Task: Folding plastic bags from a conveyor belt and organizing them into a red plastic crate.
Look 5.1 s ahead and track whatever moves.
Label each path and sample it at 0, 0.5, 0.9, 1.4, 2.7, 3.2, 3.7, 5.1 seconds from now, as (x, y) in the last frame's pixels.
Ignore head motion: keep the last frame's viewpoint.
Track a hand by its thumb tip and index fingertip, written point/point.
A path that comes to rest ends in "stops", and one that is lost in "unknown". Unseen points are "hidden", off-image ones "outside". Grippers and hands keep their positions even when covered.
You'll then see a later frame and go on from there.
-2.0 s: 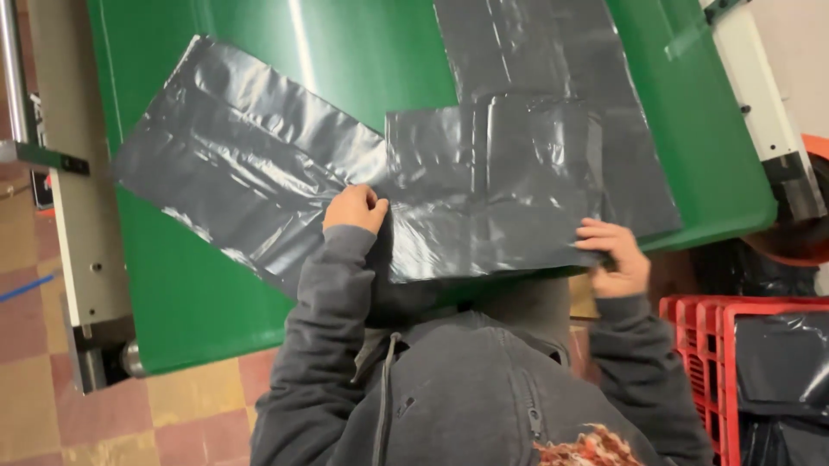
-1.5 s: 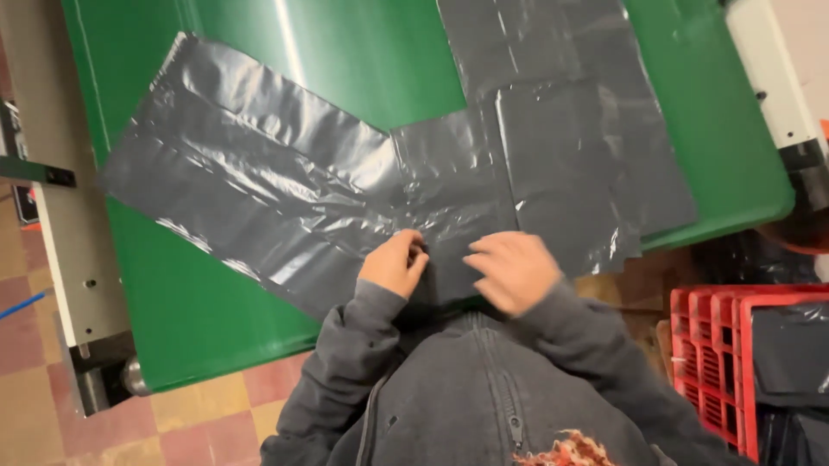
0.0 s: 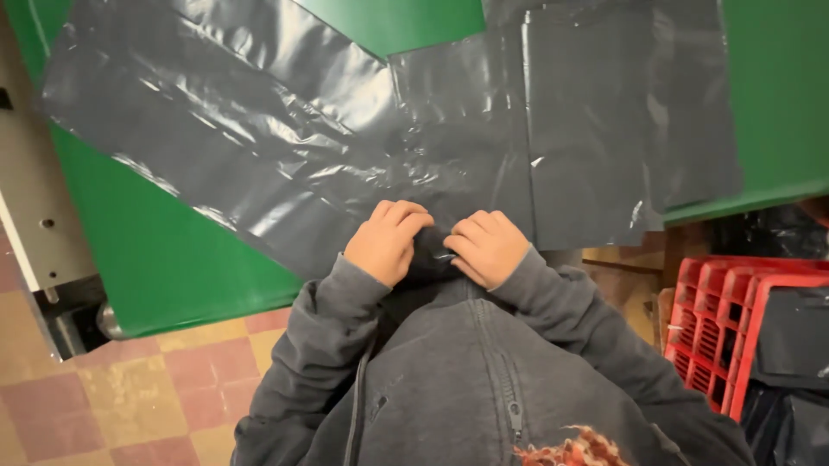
small folded black plastic bag: (589, 127) (589, 127) (630, 118) (574, 53) (804, 175) outside outside hidden
loose black plastic bag: (460, 155) (467, 152) (512, 140) (327, 118) hidden hidden hidden (140, 259)
left hand: (404, 240)/(429, 221) (444, 244)/(457, 215) (433, 176)/(468, 150) (220, 109)/(196, 93) unknown
right hand: (456, 262)/(448, 244) (470, 248)/(479, 242) (538, 208)/(579, 173) (585, 176)/(643, 125) (677, 153)/(682, 160) outside outside (309, 43)/(288, 33)

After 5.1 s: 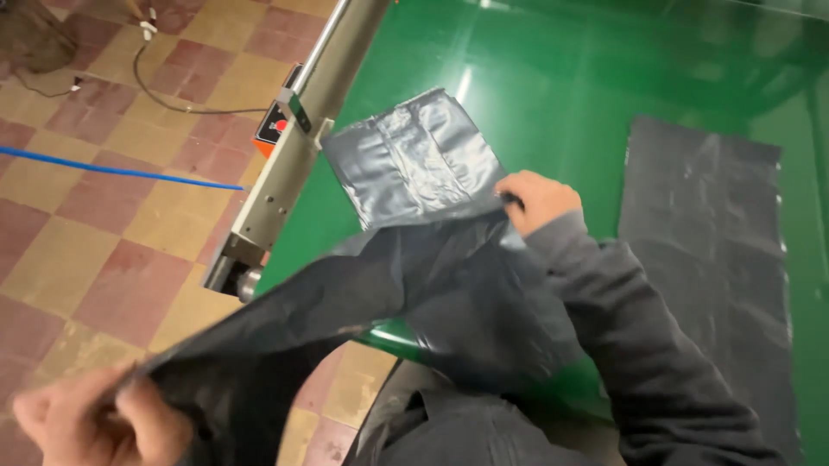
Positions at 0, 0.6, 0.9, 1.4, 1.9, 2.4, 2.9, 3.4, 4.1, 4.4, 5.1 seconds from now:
loose black plastic bag: (356, 291) (344, 354) (354, 315) (397, 254) (427, 248) (453, 263) (484, 229) (471, 232) (472, 226) (472, 221) (460, 249)
stack of black plastic bags: (421, 175) (421, 175) (421, 175) (421, 175) (421, 175) (421, 175) (421, 175) (469, 237) (470, 231) (470, 226) (459, 255)
left hand: (123, 376)/(125, 372) (100, 407)/(106, 406) unknown
right hand: (512, 197)/(501, 187) (542, 281)/(525, 266) (451, 165)/(428, 152) (464, 159)/(454, 143) (509, 249)/(513, 250) (563, 348)/(570, 318) (592, 314)/(605, 290) (584, 303)/(599, 279) (592, 291)/(606, 268) (575, 295)/(613, 273) (582, 280)/(599, 250)

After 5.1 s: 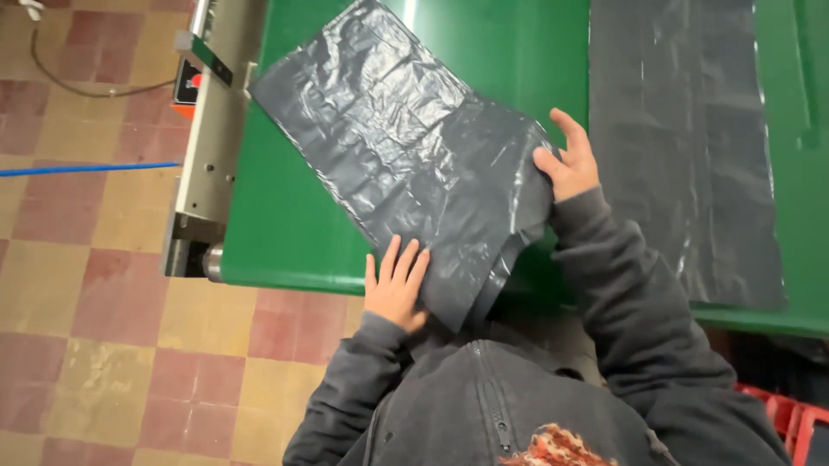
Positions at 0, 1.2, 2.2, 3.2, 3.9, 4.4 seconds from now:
loose black plastic bag: (408, 162) (397, 208) (385, 198) (395, 197) (405, 186) (389, 183)
stack of black plastic bags: (408, 168) (397, 208) (386, 198) (395, 197) (405, 186) (389, 183)
stack of black plastic bags: (680, 136) (680, 136) (680, 136) (680, 136) (661, 70) (682, 33)
left hand: (421, 306)/(421, 248) (314, 214)/(290, 206) (357, 188)/(333, 161) (372, 243)/(375, 246) (432, 180)/(412, 154) (638, 223)/(627, 166)
right hand: (539, 154)/(549, 118) (415, 140)/(412, 94) (390, 187)/(381, 152) (402, 257)/(386, 240) (695, 180)/(739, 160) (773, 131)/(797, 121)

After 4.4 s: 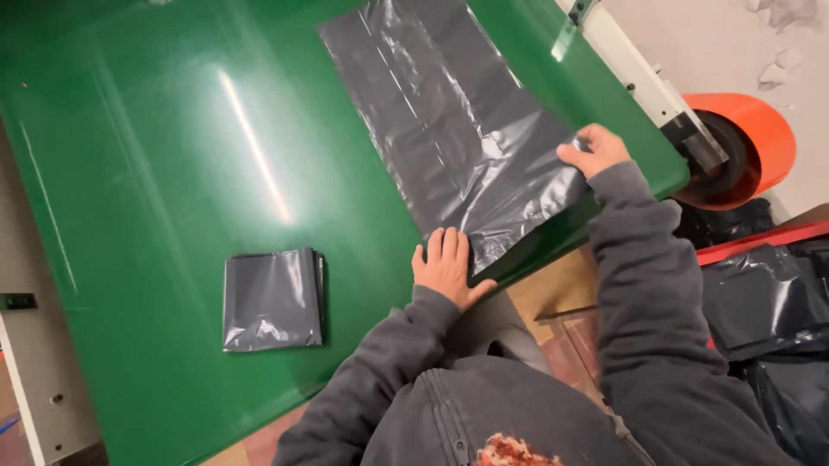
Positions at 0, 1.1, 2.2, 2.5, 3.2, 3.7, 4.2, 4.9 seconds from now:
stack of black plastic bags: (275, 300) (275, 300) (275, 300) (275, 300) (275, 300) (275, 300) (275, 300) (228, 354)
stack of black plastic bags: (447, 129) (362, 175) (301, 247) (298, 320) (332, 333) (399, 272) (417, 286) outside
left hand: (488, 283)/(458, 236) (336, 208)/(326, 209) (310, 215)/(318, 204) (401, 275)/(403, 250) (390, 285)/(387, 280) (404, 224)/(405, 234) (444, 222)/(428, 216) (232, 312)/(214, 322)
right hand: (557, 160)/(571, 144) (447, 113)/(457, 102) (479, 231)/(469, 220) (421, 257)/(408, 238) (415, 285)/(400, 250) (482, 243)/(479, 249) (507, 247)/(507, 244) (312, 311)/(314, 267)

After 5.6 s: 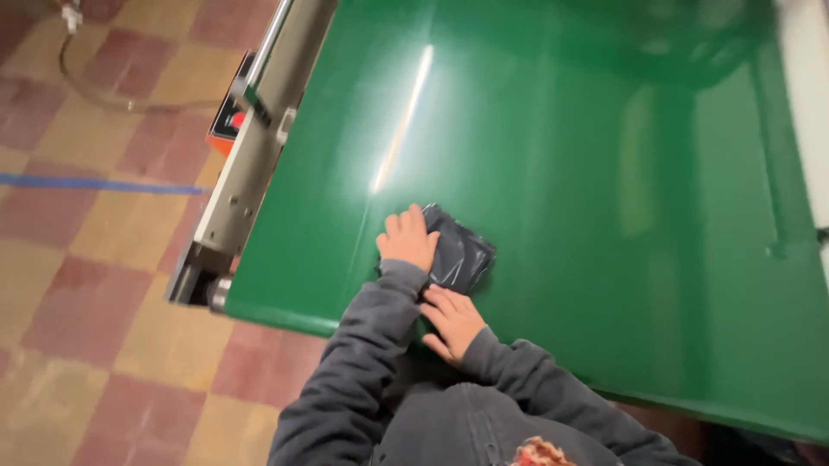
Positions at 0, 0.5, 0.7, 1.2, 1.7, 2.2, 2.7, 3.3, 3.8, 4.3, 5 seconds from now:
stack of black plastic bags: (448, 255) (634, 345) (787, 443) outside outside outside outside outside stops
stack of black plastic bags: (451, 250) (612, 338) (750, 428) outside outside outside outside outside stops
left hand: (438, 234)/(416, 205) (598, 315)/(619, 283) (692, 383)/(733, 329) (657, 384)/(712, 352) (668, 381)/(721, 349) outside outside (637, 380)/(683, 359) (417, 271)/(407, 235) (413, 294)/(397, 267) (443, 312)/(421, 296)
right hand: (429, 334)/(426, 300) (612, 326)/(629, 299) outside outside outside outside outside outside (612, 319)/(627, 299) (587, 345)/(603, 319) (544, 333)/(548, 307)

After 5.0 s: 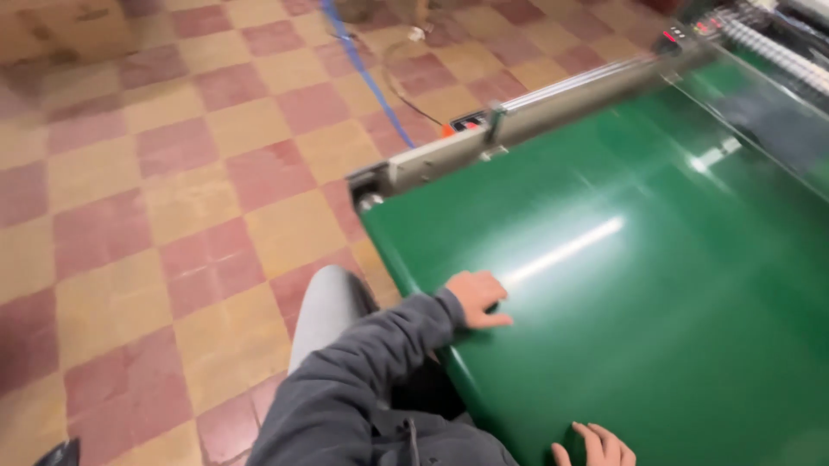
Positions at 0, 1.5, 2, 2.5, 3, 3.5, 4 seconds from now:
left hand: (507, 321)/(500, 299) outside outside outside outside outside outside

